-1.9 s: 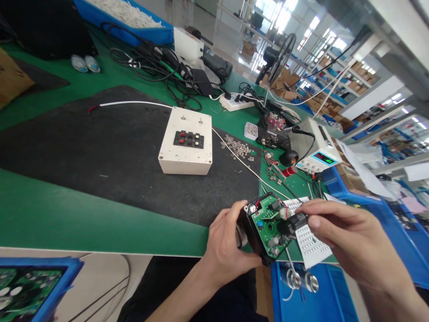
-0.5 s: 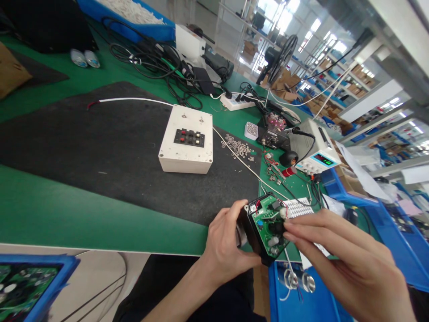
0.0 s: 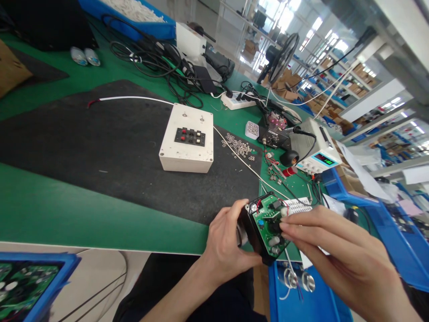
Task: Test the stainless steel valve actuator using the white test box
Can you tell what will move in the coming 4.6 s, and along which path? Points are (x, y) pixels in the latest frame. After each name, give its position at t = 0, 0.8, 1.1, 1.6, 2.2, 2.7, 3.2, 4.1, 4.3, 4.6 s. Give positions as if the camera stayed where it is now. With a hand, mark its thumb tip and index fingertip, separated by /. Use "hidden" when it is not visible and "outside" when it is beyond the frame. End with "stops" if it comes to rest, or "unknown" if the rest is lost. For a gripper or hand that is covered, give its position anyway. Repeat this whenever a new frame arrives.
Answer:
small black plastic shaft piece: (277, 225) (280, 227) (281, 229) (280, 230) (293, 230) (299, 228) (281, 230) (280, 231) (277, 229) (275, 225)
right hand: (297, 237)/(286, 233) (292, 237)/(289, 234) (296, 237)/(290, 236) (295, 242)/(287, 238) (304, 239)/(309, 234) (309, 230)/(310, 220) (298, 245)/(289, 241) (295, 244)/(293, 247) (299, 243)/(289, 243) (292, 237)/(286, 239)

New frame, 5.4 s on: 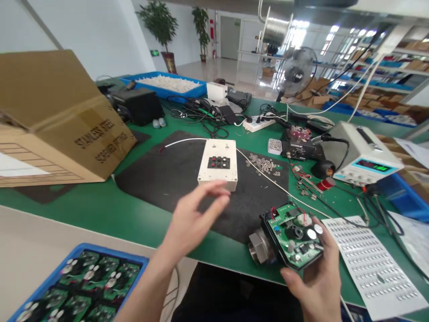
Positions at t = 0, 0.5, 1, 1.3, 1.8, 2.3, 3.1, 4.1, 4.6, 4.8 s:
valve actuator with green circuit board, steel valve and white cable: (285, 240) (284, 234) (283, 230) (276, 223) (279, 236) (267, 238) (236, 198) (233, 178) stops
small black plastic shaft piece: (297, 233) (296, 225) (293, 220) (281, 206) (287, 230) (270, 234) (237, 179) stops
left hand: (229, 199)/(228, 181) (216, 148)/(216, 143) (218, 146)/(215, 144) (217, 145)/(215, 143) (265, 206)/(286, 200) (239, 172)/(248, 167) (185, 150)/(194, 147) (204, 152)/(203, 144) (206, 152)/(210, 149) (207, 154)/(210, 150)
right hand: (281, 263)/(314, 223) (292, 260)/(311, 221) (286, 254)/(307, 216) (273, 238)/(295, 205) (287, 258)/(298, 213) (277, 263)/(282, 211) (241, 198)/(258, 177) (217, 135)/(220, 136) (211, 147)/(214, 146) (211, 149)/(214, 148)

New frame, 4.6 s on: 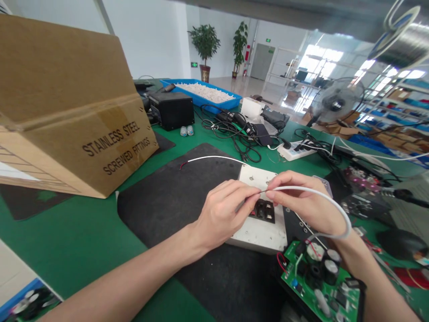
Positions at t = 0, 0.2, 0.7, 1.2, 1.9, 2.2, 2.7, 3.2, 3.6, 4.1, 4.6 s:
valve actuator with green circuit board, steel valve and white cable: (319, 286) (319, 287) (320, 288) (319, 289) (319, 295) (318, 294) (320, 291) (320, 292) (320, 291) (320, 292) (317, 297)
left hand: (257, 199)/(263, 194) (257, 201)/(263, 196) (260, 215)/(265, 209) (261, 213)/(262, 213) (259, 212)/(261, 211) (259, 212)/(263, 210) (254, 208)/(253, 212) (255, 207)/(251, 216) (255, 207)/(250, 217) (255, 208)/(250, 217) (253, 205)/(255, 205)
right hand: (267, 194)/(269, 192) (266, 196)/(269, 194) (272, 193)/(272, 196) (271, 197)/(270, 201) (267, 199)/(269, 201) (268, 196)/(271, 198) (268, 196)/(270, 196) (271, 198)/(273, 199) (272, 197)/(272, 200) (270, 198)/(266, 200) (288, 187)/(286, 178)

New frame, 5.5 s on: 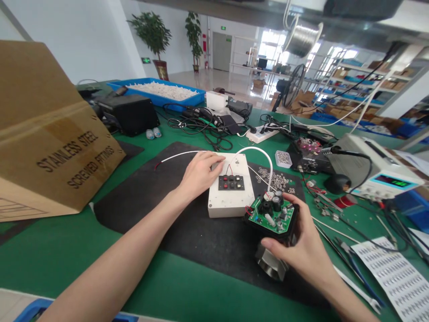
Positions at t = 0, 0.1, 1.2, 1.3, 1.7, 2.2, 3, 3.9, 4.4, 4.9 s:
valve actuator with green circuit board, steel valve and white cable: (272, 231) (273, 231) (313, 220) (313, 219) (310, 214) stops
left hand: (223, 162)/(226, 160) (222, 162)/(226, 161) (299, 196)/(292, 188) (302, 193)/(292, 185) (300, 194)/(289, 187) (297, 194)/(289, 186) stops
right hand: (263, 237)/(284, 194) (263, 235)/(282, 198) (322, 197)/(306, 193) (322, 195)/(305, 192) (319, 192)/(301, 188) stops

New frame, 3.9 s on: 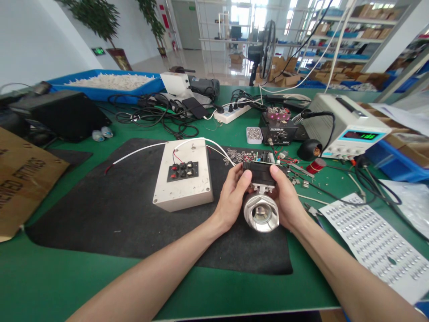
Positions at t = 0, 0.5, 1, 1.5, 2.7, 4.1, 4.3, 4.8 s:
valve actuator with green circuit board, steel valve and white cable: (260, 191) (260, 191) (260, 191) (264, 193) (271, 198) (267, 218) (266, 217) (266, 214)
small steel wrench: (315, 215) (315, 215) (315, 215) (315, 215) (315, 215) (307, 237) stops
left hand: (248, 171)/(247, 164) (248, 172)/(246, 163) (248, 172)/(246, 163) (249, 174)/(247, 165) (244, 176)/(244, 176) (263, 187)/(250, 185) (262, 186)/(254, 184) (259, 184)/(253, 185)
right hand: (270, 166)/(258, 163) (270, 166)/(257, 162) (269, 167)/(258, 162) (274, 166)/(257, 171) (290, 165)/(254, 178) (315, 244)/(316, 243) (317, 243)/(319, 246) (316, 245)/(320, 247)

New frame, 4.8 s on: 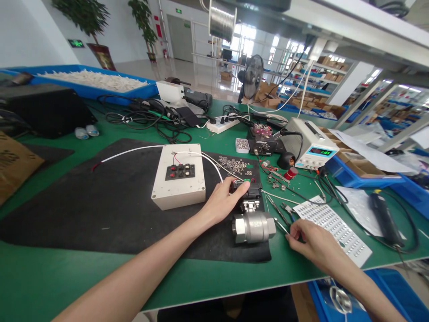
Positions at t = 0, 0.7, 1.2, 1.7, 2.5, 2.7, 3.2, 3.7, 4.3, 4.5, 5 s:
small steel wrench: (285, 230) (274, 207) (270, 206) stops
right hand: (291, 236)/(293, 237) (282, 209)/(280, 209) (278, 207)/(274, 206) (278, 208)/(274, 208) (275, 209)/(274, 209) (275, 210)/(274, 209) (273, 209)/(274, 209) (273, 209)/(275, 209) (274, 211)/(276, 210) (274, 210)/(274, 209) (277, 207)/(279, 205)

